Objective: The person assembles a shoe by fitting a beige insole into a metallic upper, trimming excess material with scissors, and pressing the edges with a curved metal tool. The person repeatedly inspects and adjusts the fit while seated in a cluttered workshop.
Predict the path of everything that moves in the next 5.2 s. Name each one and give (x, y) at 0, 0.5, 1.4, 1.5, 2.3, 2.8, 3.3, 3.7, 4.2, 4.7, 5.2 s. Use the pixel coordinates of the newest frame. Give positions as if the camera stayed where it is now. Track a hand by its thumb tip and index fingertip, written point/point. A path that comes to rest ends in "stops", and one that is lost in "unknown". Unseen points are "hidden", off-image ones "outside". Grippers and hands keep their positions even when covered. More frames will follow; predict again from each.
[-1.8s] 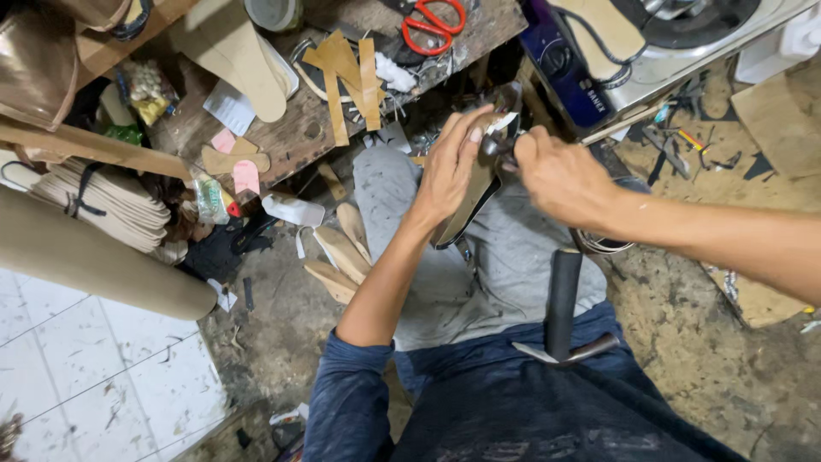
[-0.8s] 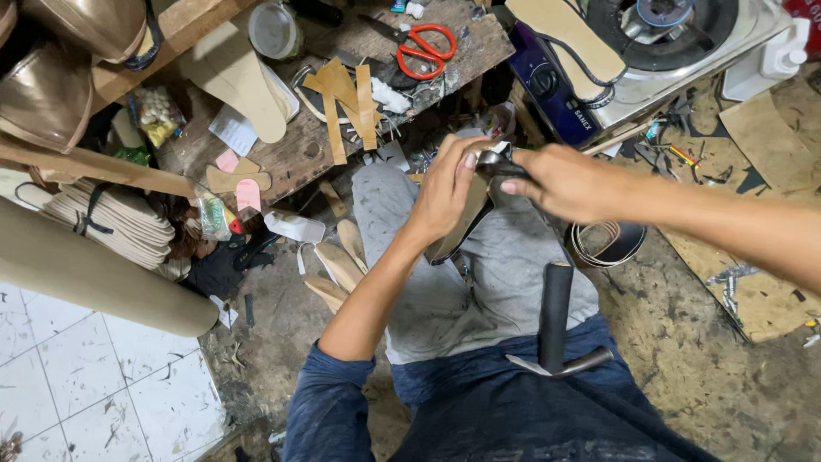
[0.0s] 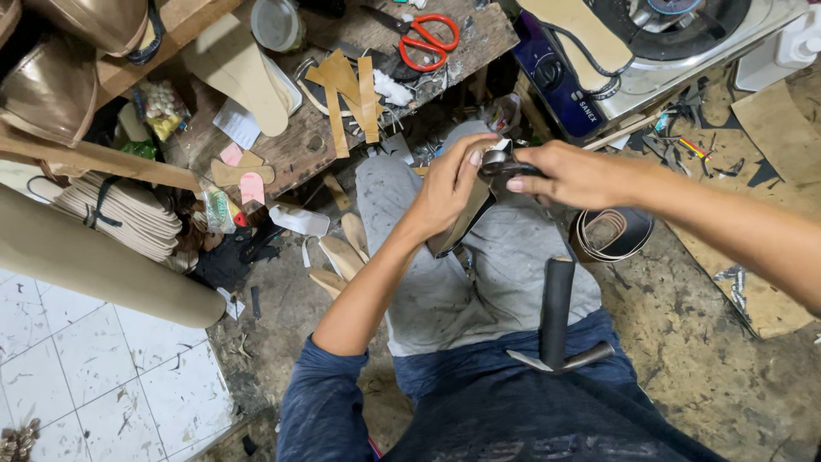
metallic bronze shoe with beige insole: (468, 205) (470, 207) (461, 202) (460, 204) (471, 214) (473, 218) (473, 217) (476, 219) (475, 227) stops
dark metal pincer pliers: (513, 171) (515, 170) (491, 356) stops
curved-head hammer with black handle: (555, 325) (555, 325) (555, 325) (559, 336) (540, 175) (484, 181) (527, 159) (531, 172) (491, 179) (478, 195) (486, 201)
left hand: (479, 154)/(493, 137) (484, 156)/(497, 137) (448, 152)/(466, 140) (443, 155)/(460, 145) (466, 176)/(470, 151) (469, 173)/(467, 153) (465, 174)/(464, 149) (468, 178)/(463, 153) (476, 183)/(463, 159) (473, 186)/(463, 149) (404, 151)/(469, 144)
right hand: (508, 187)/(523, 185) (509, 186)/(523, 191) (566, 323)/(534, 305) (566, 323)/(545, 316) (505, 214)/(518, 178) (477, 189)/(479, 166) (488, 181)/(491, 173) (487, 178)/(488, 157) (475, 202)/(483, 182) (475, 213)/(491, 195) (491, 226)/(502, 203)

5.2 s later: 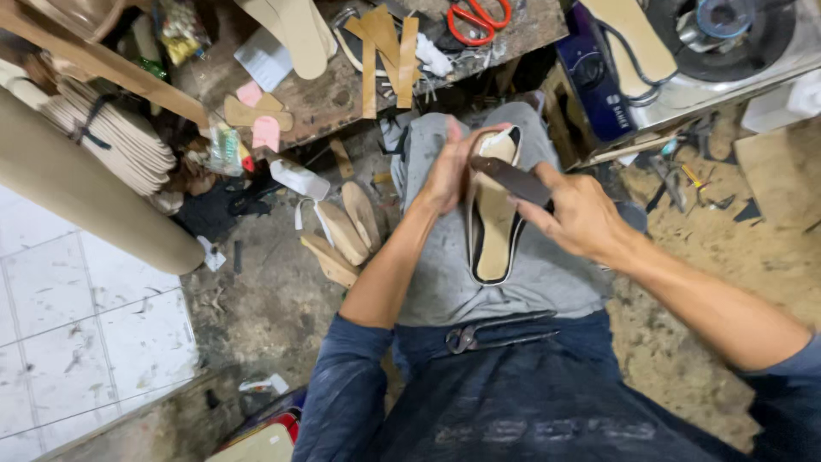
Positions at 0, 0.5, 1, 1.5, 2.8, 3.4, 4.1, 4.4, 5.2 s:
metallic bronze shoe with beige insole: (494, 209) (494, 209) (495, 209) (495, 216) (451, 136) (467, 145) (456, 154) (470, 148) (476, 162)
curved-head hammer with black handle: (520, 184) (527, 196) (584, 170) (568, 172) (685, 96) (625, 107) (590, 126) (599, 128) (601, 113)
left hand: (444, 119)/(507, 126) (443, 121)/(506, 128) (491, 155)/(502, 133) (495, 174)/(497, 142) (511, 137)/(507, 98) (517, 150)/(515, 109) (519, 147)/(510, 113) stops
right hand: (520, 209)/(535, 188) (517, 210)/(530, 183) (544, 193)/(549, 175) (525, 175)/(525, 163) (663, 100)/(641, 103) (589, 137)/(592, 102) (566, 160)/(568, 142) (568, 155)/(574, 135) (574, 144)/(580, 118)

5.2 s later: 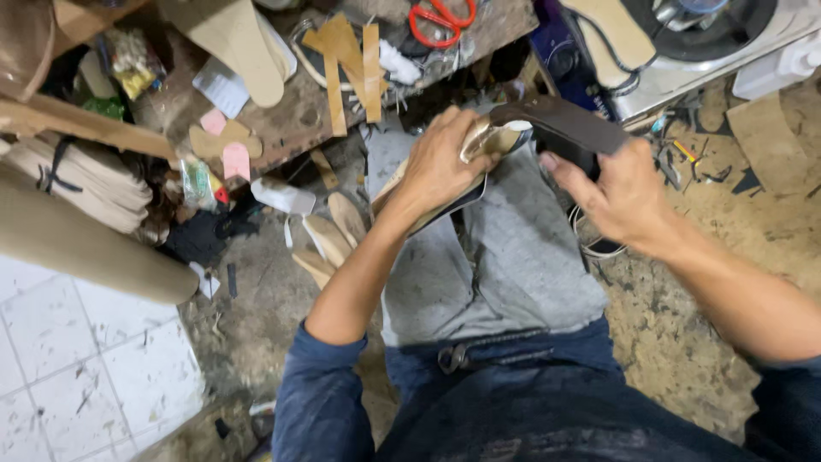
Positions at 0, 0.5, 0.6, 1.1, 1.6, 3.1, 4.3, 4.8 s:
metallic bronze shoe with beige insole: (452, 177) (454, 187) (459, 179) (461, 187) (460, 188) (518, 184) (752, 27) hidden
curved-head hammer with black handle: (568, 137) (560, 154) (588, 166) (568, 128) (566, 124) (571, 328) stops
left hand: (495, 159)/(480, 124) (491, 159)/(484, 115) (488, 160)/(486, 111) (498, 164)/(490, 121) (488, 164)/(480, 118) (499, 164)/(454, 53) (451, 209)/(457, 190) (455, 203)/(463, 188)
right hand: (548, 159)/(551, 130) (542, 177)/(547, 159) (546, 174)/(552, 164) (546, 159)/(552, 130) (534, 153)/(541, 127) (576, 250)/(527, 206) (754, 34)/(766, 2) unknown

